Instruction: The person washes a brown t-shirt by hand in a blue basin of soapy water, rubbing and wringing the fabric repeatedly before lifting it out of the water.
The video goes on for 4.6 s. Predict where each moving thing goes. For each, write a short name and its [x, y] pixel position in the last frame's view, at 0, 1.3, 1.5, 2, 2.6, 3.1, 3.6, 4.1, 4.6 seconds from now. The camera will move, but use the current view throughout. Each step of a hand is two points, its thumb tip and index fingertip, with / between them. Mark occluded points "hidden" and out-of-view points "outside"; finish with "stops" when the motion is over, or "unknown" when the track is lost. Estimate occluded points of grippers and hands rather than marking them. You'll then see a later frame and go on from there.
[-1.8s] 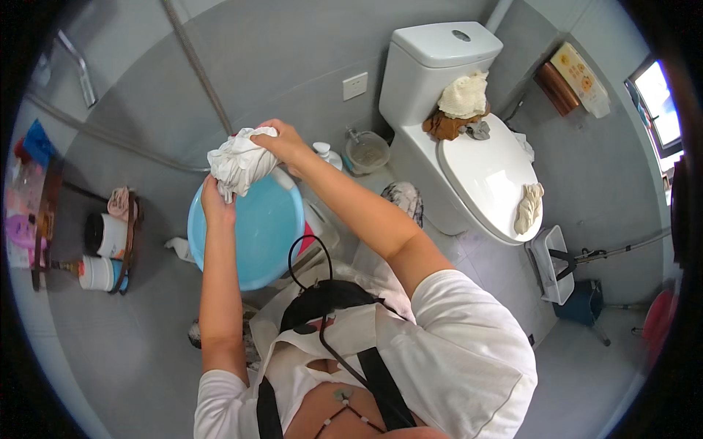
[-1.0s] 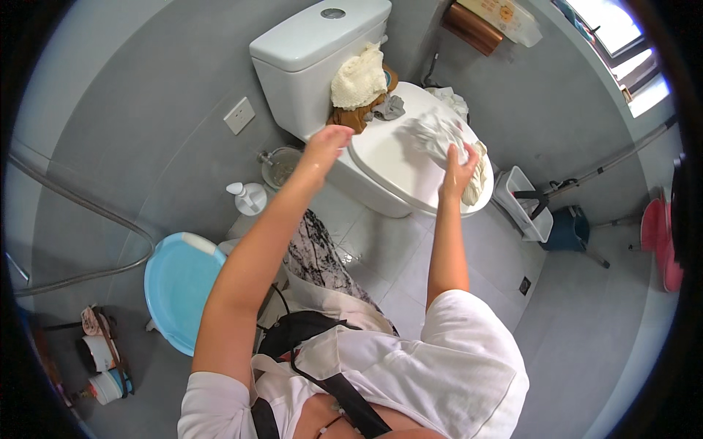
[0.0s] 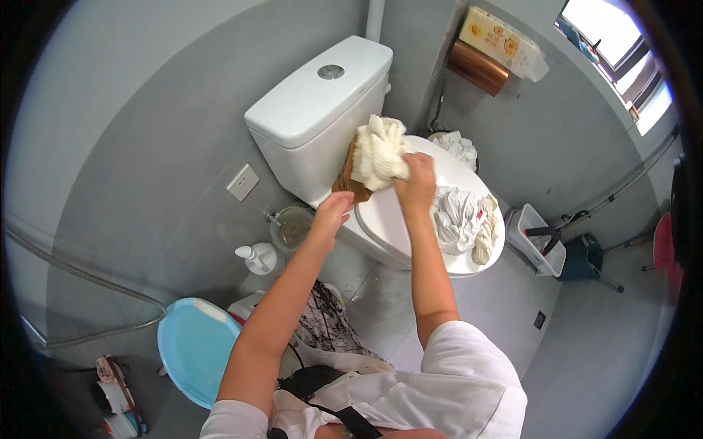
cream knitted garment: [380, 153] [415, 205] stops
brown t-shirt: [349, 178] [364, 163] [365, 158] [225, 256] [213, 332] [223, 323] [226, 316] [221, 322] [195, 317]
left hand: [345, 198]/[351, 193] [276, 208]/[282, 200] [262, 220]/[270, 212] [218, 276]/[236, 257] [203, 360]/[199, 355] [251, 358]/[216, 338] [242, 347]/[226, 335] [236, 354]/[226, 344] [217, 348]/[186, 344]
right hand: [399, 175]/[405, 157] [378, 151]/[390, 140] [388, 132]/[400, 124] [238, 231]/[248, 195] [223, 326]/[197, 324] [254, 339]/[219, 328] [244, 336]/[229, 327] [230, 331]/[228, 323] [148, 302]/[146, 311]

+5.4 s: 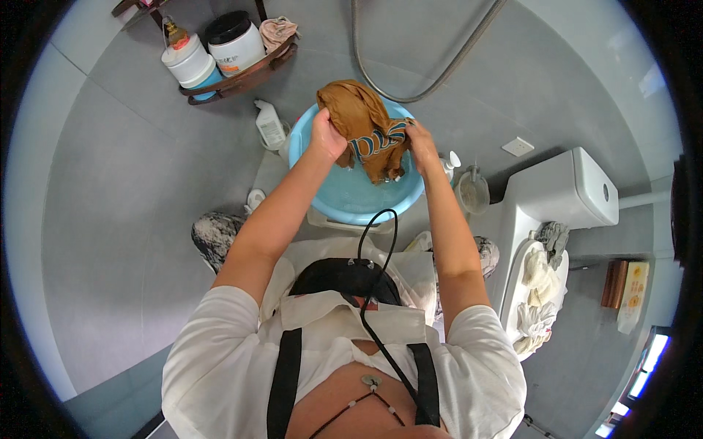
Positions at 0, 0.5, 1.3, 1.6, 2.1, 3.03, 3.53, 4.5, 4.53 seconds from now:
brown t-shirt: [366, 128] [370, 162] [362, 158] [365, 161] [365, 162] [372, 145] [368, 158] [350, 166] [352, 165]
left hand: [333, 104]/[347, 97] [333, 164]/[335, 154] [340, 185]/[349, 151] [354, 175]/[350, 146] [339, 147]/[335, 147] [345, 149]/[347, 150] [349, 137]/[345, 127] [358, 152]/[357, 137] [359, 152]/[358, 137]
right hand: [406, 126]/[397, 121] [406, 160]/[406, 137] [376, 191]/[372, 183] [380, 199]/[380, 196] [391, 154]/[386, 146] [397, 114]/[390, 107] [382, 160]/[374, 139] [362, 178]/[368, 155] [362, 178]/[366, 155]

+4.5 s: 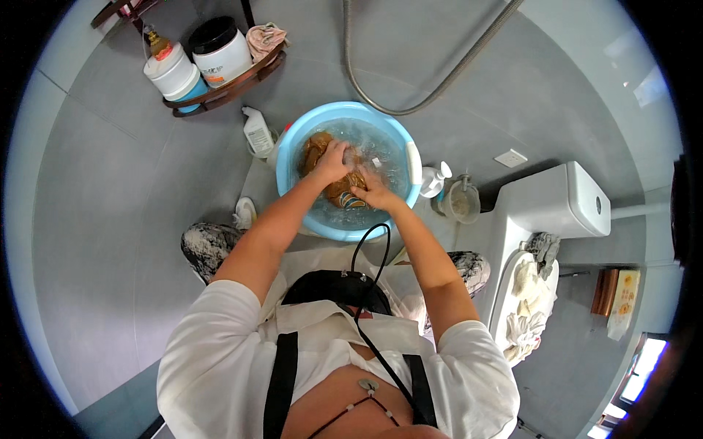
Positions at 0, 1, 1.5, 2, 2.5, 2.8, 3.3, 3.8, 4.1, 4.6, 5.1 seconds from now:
brown t-shirt: [341, 176] [340, 154] [362, 139] [348, 154] [357, 150] [359, 115] [381, 64] [363, 119] [348, 151] [349, 162] [348, 161]
left hand: [348, 162]/[348, 147] [335, 107]/[336, 98] [331, 120]/[328, 103] [321, 128]/[327, 129] [327, 159]/[320, 147] [321, 88]/[326, 85] outside [305, 91]/[307, 78] [317, 147]/[316, 125] [334, 188]/[341, 149] [334, 161]/[330, 157]
right hand: [351, 190]/[356, 165] [371, 170]/[372, 160] [429, 102]/[423, 97] [382, 179]/[379, 146] [401, 131]/[397, 123] [414, 88]/[411, 76] outside [424, 107]/[419, 84] [386, 158]/[377, 133] [353, 192]/[358, 153] [346, 175]/[351, 155]

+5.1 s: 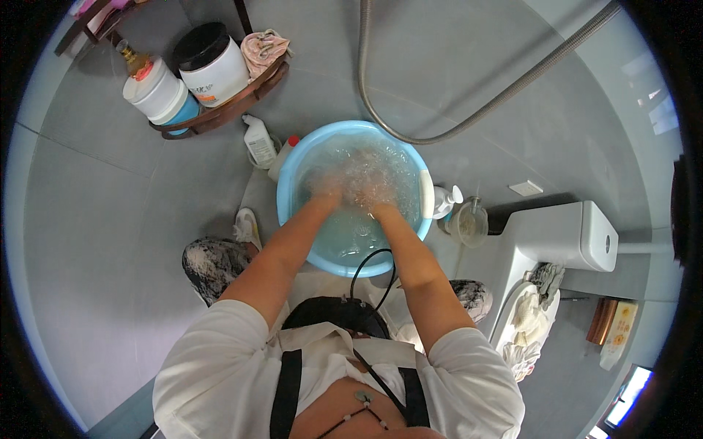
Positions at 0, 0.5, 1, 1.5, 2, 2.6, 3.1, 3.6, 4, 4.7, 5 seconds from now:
brown t-shirt: [356, 179] [357, 179] [359, 164] [355, 194] [356, 196] [363, 189] stops
left hand: [340, 178]/[337, 173] [338, 166]/[334, 163] [321, 145]/[347, 150] [320, 153]/[350, 158] [343, 166]/[348, 166] [327, 157]/[329, 160] [355, 202]/[358, 173] [349, 186]/[349, 175] [332, 152]/[341, 149] [323, 146]/[326, 151] [339, 170]/[326, 145]
right hand: [353, 194]/[359, 172] [370, 180]/[372, 166] [373, 156]/[370, 143] [380, 204]/[387, 163] [353, 188]/[362, 173] [407, 167]/[402, 164] [368, 210]/[374, 174] [381, 198]/[377, 180] [386, 171]/[388, 149] [387, 161]/[400, 155] [386, 188]/[394, 165]

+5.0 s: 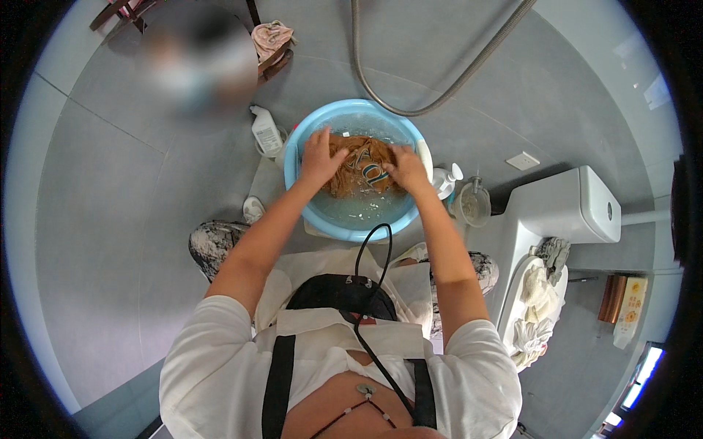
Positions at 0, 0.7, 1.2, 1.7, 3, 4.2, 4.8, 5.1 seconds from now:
brown t-shirt: [361, 166] [359, 173] [360, 158] [384, 83] [381, 129] [367, 172] [349, 177] [361, 183]
left hand: [341, 149]/[328, 127] [341, 176]/[336, 156] [330, 124]/[316, 121] [334, 12]/outside [341, 181]/[327, 148] [352, 137]/[356, 118] [339, 168]/[326, 153] [347, 161]/[344, 152]
right hand: [387, 166]/[393, 144] [382, 177]/[381, 168] [403, 133]/[402, 131] [468, 32]/[463, 20] [410, 95]/[401, 91] [403, 166]/[414, 166] [369, 191]/[372, 187] [376, 158]/[385, 157]

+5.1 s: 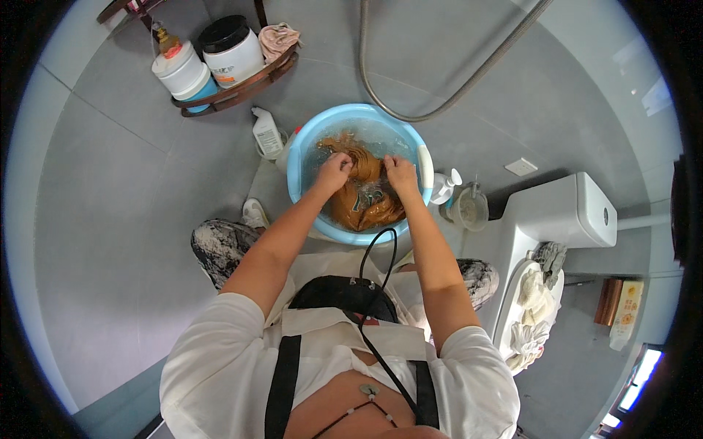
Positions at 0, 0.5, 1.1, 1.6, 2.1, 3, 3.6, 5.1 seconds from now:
brown t-shirt: [362, 187] [361, 179] [369, 179] [364, 180] [360, 176] [367, 180] [377, 174] [365, 185]
left hand: [349, 165]/[346, 156] [346, 171]/[343, 179] [342, 182]/[335, 175] [361, 162]/[359, 168] [338, 151]/[342, 148] [344, 150]/[347, 153] [361, 195]/[368, 192] [355, 144]/[369, 147]
right hand: [378, 162]/[386, 161] [392, 141]/[394, 139] [405, 158]/[406, 159] [363, 172]/[369, 170] [395, 155]/[383, 153] [379, 169]/[381, 150] [382, 156]/[384, 129] [370, 156]/[372, 151]

